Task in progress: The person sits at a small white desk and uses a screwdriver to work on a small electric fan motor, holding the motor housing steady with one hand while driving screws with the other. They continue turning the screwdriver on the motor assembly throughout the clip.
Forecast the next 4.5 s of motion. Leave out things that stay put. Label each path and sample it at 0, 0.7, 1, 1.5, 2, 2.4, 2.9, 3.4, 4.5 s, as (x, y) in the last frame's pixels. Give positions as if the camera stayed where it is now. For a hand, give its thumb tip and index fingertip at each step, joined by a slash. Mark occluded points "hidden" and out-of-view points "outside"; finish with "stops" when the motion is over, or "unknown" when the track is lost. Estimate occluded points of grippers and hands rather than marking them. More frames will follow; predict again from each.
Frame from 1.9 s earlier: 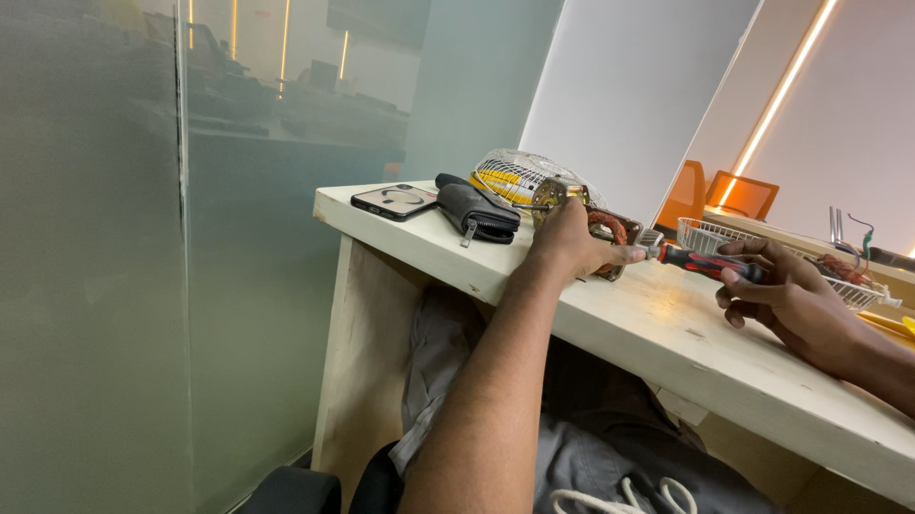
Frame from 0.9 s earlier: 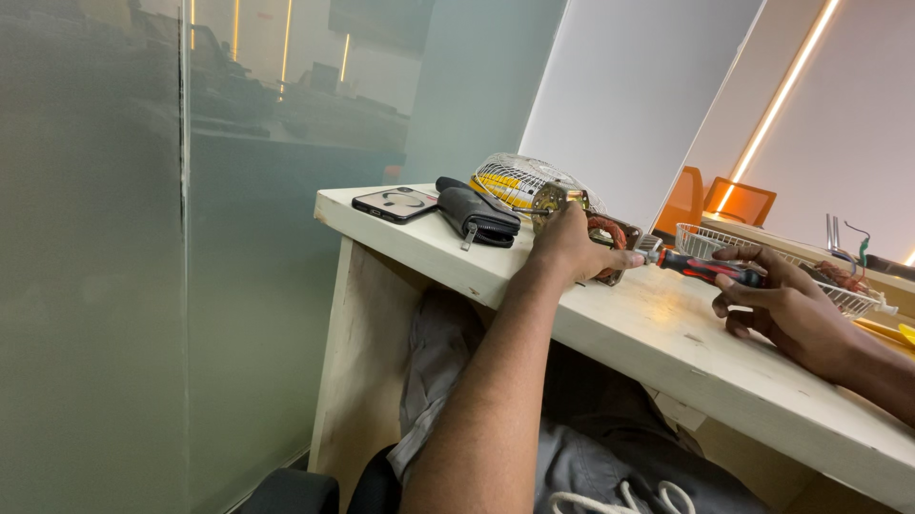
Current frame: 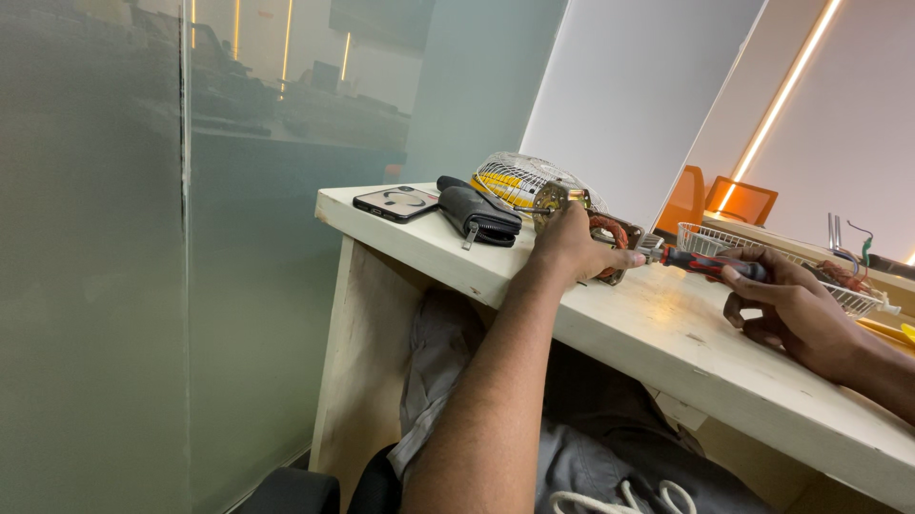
left hand: (642, 265)/(583, 219) (642, 265)/(584, 218) (642, 264)/(582, 218) (642, 266)/(584, 221) (641, 266)/(581, 219) (639, 269)/(578, 219) (641, 265)/(582, 218) (647, 265)/(620, 251) (650, 265)/(604, 235)
right hand: (732, 270)/(724, 272) (738, 258)/(717, 272) (731, 281)/(722, 267) (733, 284)/(721, 268) (739, 274)/(727, 272) (740, 255)/(731, 285) (734, 262)/(725, 273) (735, 278)/(734, 259) (744, 255)/(732, 273)

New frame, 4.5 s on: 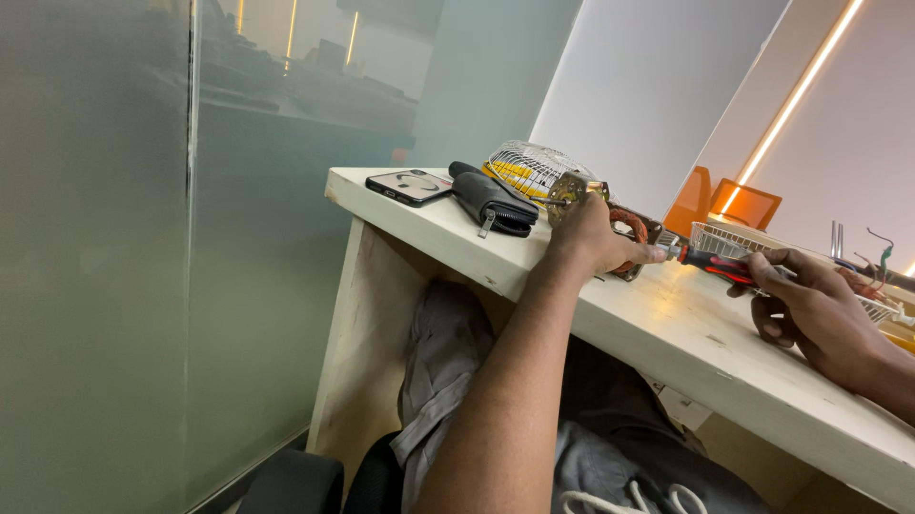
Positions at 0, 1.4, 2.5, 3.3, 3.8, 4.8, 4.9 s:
left hand: (662, 264)/(616, 230) (653, 262)/(599, 220) (656, 263)/(621, 236) (649, 257)/(603, 221) (643, 261)/(622, 240) (646, 264)/(591, 205) (646, 265)/(591, 204)
right hand: (759, 258)/(744, 275) (740, 272)/(734, 279) (750, 273)/(736, 273) (739, 280)/(732, 275) (743, 280)/(732, 277) (760, 259)/(735, 288) (766, 259)/(738, 288)

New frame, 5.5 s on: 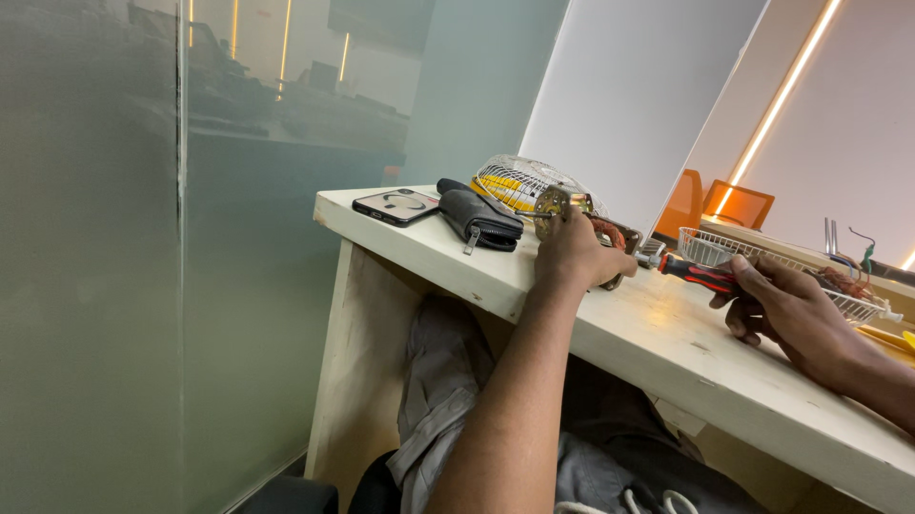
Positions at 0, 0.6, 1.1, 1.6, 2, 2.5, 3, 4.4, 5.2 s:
right hand: (739, 259)/(718, 287) (746, 256)/(727, 283) (734, 276)/(731, 279) (726, 283)/(722, 275) (748, 258)/(726, 287) (739, 262)/(726, 292) (729, 269)/(721, 291) (734, 289)/(731, 280) (728, 277)/(726, 288)

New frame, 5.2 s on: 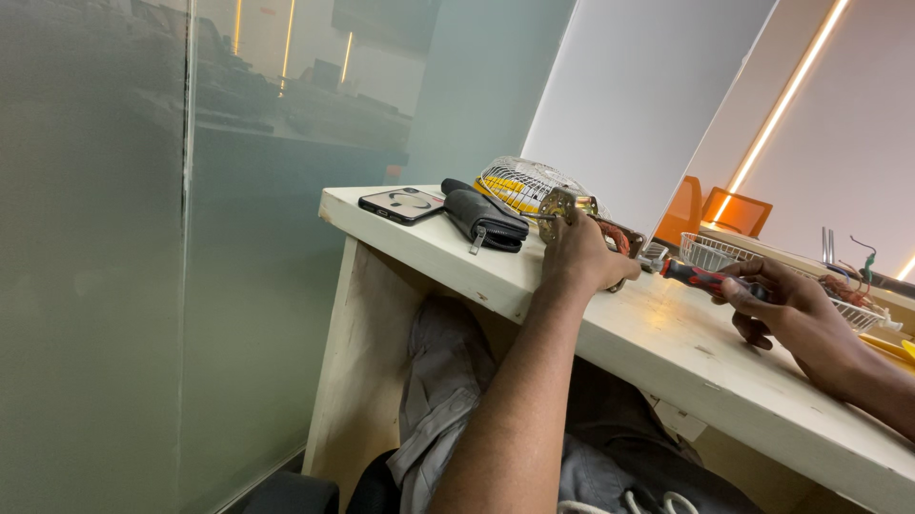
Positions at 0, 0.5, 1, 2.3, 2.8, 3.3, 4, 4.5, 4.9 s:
red and black screwdriver: (693, 276) (694, 278) (694, 278) (694, 283) (697, 277) (714, 274) (717, 266) (720, 267) (729, 243)
left hand: (635, 277)/(570, 208) (633, 276)/(571, 212) (634, 277)/(570, 212) (633, 276)/(593, 232) (620, 297)/(571, 213) (633, 285)/(581, 204) (629, 223)/(608, 249) (635, 271)/(606, 253) (619, 232)/(595, 215)
right hand: (730, 283)/(727, 294) (718, 290)/(721, 286) (715, 296)/(721, 285) (711, 304)/(715, 284) (741, 263)/(724, 298) (763, 254)/(740, 286) (768, 252)/(745, 276) (763, 255)/(749, 273) (769, 255)/(778, 242)

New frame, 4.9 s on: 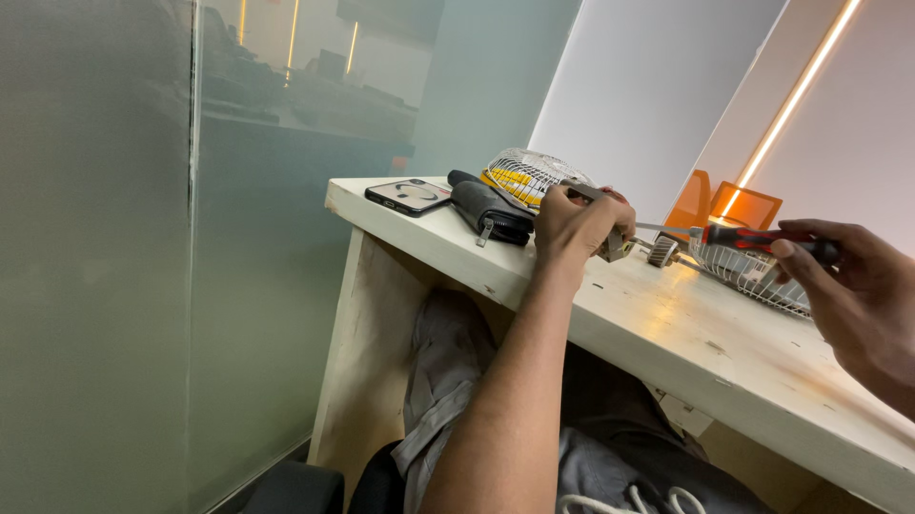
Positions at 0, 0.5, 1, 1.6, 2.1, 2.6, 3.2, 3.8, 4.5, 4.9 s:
red and black screwdriver: (739, 237) (742, 237) (723, 249) (719, 268) (712, 271) (714, 269) (717, 268) (713, 271) stops
left hand: (627, 226)/(603, 208) (620, 225)/(620, 225) (640, 257)/(624, 246) (641, 278)/(626, 254) (644, 278)/(626, 255) (644, 280)/(588, 214) (644, 280)/(586, 212) (642, 279)/(621, 246) (644, 282)/(619, 242) (645, 280)/(594, 218)
right hand: (781, 250)/(790, 237) (785, 253)/(791, 233) (763, 254)/(769, 239) (746, 281)/(748, 267) (760, 274)/(745, 277) (763, 263)/(744, 277) (760, 281)/(744, 263) (754, 268)/(742, 278) (764, 274)/(758, 287) (760, 299)/(753, 283)

